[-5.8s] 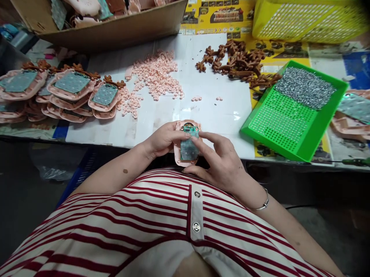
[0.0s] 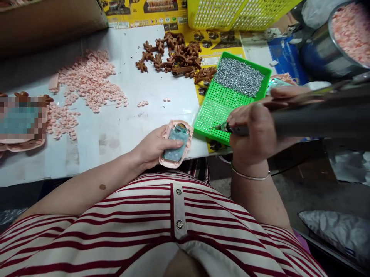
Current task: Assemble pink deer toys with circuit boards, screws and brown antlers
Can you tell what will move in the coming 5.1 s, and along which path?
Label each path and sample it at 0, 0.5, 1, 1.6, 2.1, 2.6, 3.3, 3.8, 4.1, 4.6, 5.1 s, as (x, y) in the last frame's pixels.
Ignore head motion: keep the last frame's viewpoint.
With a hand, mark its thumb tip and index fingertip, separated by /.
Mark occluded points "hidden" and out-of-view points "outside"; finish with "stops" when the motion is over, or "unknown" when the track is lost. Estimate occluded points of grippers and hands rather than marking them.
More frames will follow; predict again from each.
pink toy shell: (176, 144) (167, 125) (166, 126) (169, 127) (165, 131) (122, 137) (122, 138) (117, 136) (117, 141) (125, 150) (125, 154)
green circuit board: (176, 144) (167, 125) (167, 127) (169, 128) (166, 131) (122, 137) (122, 138) (117, 137) (117, 142) (125, 150) (125, 154)
electric screwdriver: hidden hidden (257, 140) (254, 143) (266, 161) (294, 149) stops
brown antler piece: hidden hidden hidden hidden hidden hidden (199, 76) (156, 123) (149, 136) (136, 120) (136, 124)
brown antler piece: hidden hidden hidden hidden hidden hidden (189, 77) (144, 109) stops
left hand: (188, 143)/(188, 130) (178, 124)/(175, 113) (178, 127)/(177, 113) (179, 128)/(178, 114) (174, 132)/(175, 119) (127, 134)/(132, 122) (126, 134)/(133, 121) (118, 135)/(127, 117) (122, 141)/(130, 122) (131, 151)/(142, 133) (131, 155)/(143, 141)

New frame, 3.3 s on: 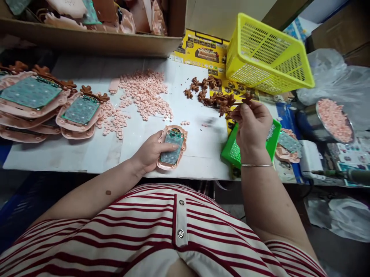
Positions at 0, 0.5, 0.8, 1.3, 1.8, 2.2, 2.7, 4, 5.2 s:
pink toy shell: (172, 148) (175, 145) (173, 150) (175, 159) (174, 162) (175, 168) (175, 168) (173, 164) (174, 162)
green circuit board: (172, 148) (175, 146) (173, 150) (176, 159) (174, 162) (176, 168) (176, 168) (173, 164) (174, 161)
brown antler piece: (238, 115) (207, 144) (198, 153) (195, 137) (192, 141) (194, 148) (193, 149) (190, 146) (189, 141)
brown antler piece: (231, 113) (204, 128) stops
left hand: (182, 146)/(181, 135) (187, 147)/(184, 132) (185, 153)/(186, 137) (191, 163)/(190, 148) (187, 166)/(190, 155) (188, 173)/(189, 162) (186, 173)/(187, 162) (186, 169)/(186, 157) (187, 165)/(185, 154)
right hand: (237, 104)/(239, 105) (211, 135)/(209, 135) (197, 149)/(195, 143) (200, 141)/(202, 136) (200, 143)/(196, 138) (189, 151)/(187, 141) (188, 149)/(188, 144) (191, 151)/(190, 146) (185, 143)/(187, 134)

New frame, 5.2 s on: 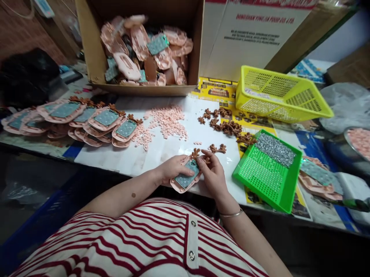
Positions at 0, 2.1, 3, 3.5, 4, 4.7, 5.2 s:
pink toy shell: (187, 175) (114, 120) stops
green circuit board: (187, 174) (114, 119) stops
brown antler piece: (200, 156) (117, 109) stops
pink toy shell: (127, 67) (127, 72) (177, 79) (208, 163) (191, 172) (172, 164) (167, 156)
green circuit board: hidden hidden hidden hidden (206, 161) (197, 160) (191, 153)
small round black speaker: hidden hidden (180, 128) (198, 172) (195, 169) (191, 166) (185, 164)
left hand: (197, 176)/(197, 168) (131, 69)/(124, 59) (177, 86)/(191, 62) (201, 162)/(196, 152) (185, 161)/(174, 162) (171, 150)/(179, 156) (168, 146)/(172, 149)
right hand: (197, 157)/(200, 152) (192, 162)/(188, 166) (200, 157)/(200, 147) (216, 170)/(227, 166) (195, 183)/(195, 183) (182, 187)/(181, 184) (183, 168)/(183, 162)

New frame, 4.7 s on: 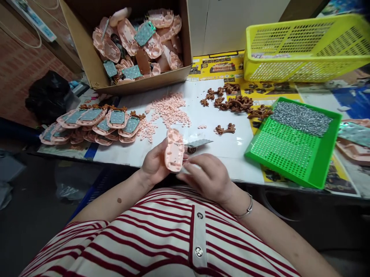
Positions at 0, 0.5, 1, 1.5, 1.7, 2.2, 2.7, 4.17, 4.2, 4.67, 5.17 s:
pink toy shell: (174, 150) (168, 143) (165, 139) (176, 145) (181, 150) (181, 152) (186, 154) (193, 169) (193, 169) (177, 156) (180, 177)
green circuit board: (198, 143) (191, 137) (184, 134) (191, 151) (200, 172) (201, 187) hidden hidden hidden (197, 171) (208, 176)
small round black speaker: (191, 149) (191, 150) (196, 147) (201, 137) (198, 135) (194, 136) (198, 135) (198, 154) (198, 154) (178, 141) (185, 162)
left hand: (169, 137)/(181, 142) (165, 133)/(172, 136) (163, 136)/(170, 131) (170, 161)/(186, 126) (176, 159)/(194, 128) (172, 150)/(196, 145) (177, 154)/(201, 140) (189, 167)/(207, 152) (192, 165)/(207, 153) (184, 141)/(182, 138) (185, 151)/(192, 161)
right hand: (184, 171)/(183, 168) (190, 155)/(190, 149) (197, 151)/(194, 146) (196, 147)/(195, 130) (187, 142)/(200, 134) (199, 145)/(193, 137) (202, 139)/(200, 137) (197, 157)/(204, 141) (196, 158)/(205, 140) (195, 181)/(194, 150) (210, 206)/(201, 162)

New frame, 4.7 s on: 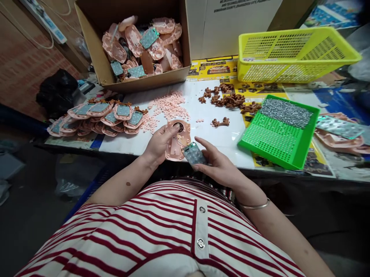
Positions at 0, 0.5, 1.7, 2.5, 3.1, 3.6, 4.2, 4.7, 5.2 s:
pink toy shell: (177, 141) (180, 159) (184, 149) (181, 161) (186, 149) (182, 160) stops
green circuit board: (195, 155) (203, 153) (204, 146) (206, 151) (208, 149) (209, 149) (198, 143) (201, 141) (202, 138)
small round black speaker: (179, 127) (185, 146) (188, 147) (188, 147) (190, 146) (188, 147) (190, 151) stops
left hand: (183, 126)/(181, 126) (185, 136)/(191, 147) (189, 152)/(192, 146) (192, 154)/(192, 149) (191, 151)/(193, 144) (196, 148)/(194, 151) (193, 153)/(193, 149) (187, 154)/(192, 147) (192, 153)/(192, 147)
right hand: (193, 163)/(192, 138) (205, 175)/(198, 143) (211, 139)/(209, 134) (211, 148)/(208, 144) (214, 138)/(215, 146) (216, 139)/(217, 145) (201, 133)/(204, 140) (197, 145)/(202, 135) (199, 137)/(201, 129)

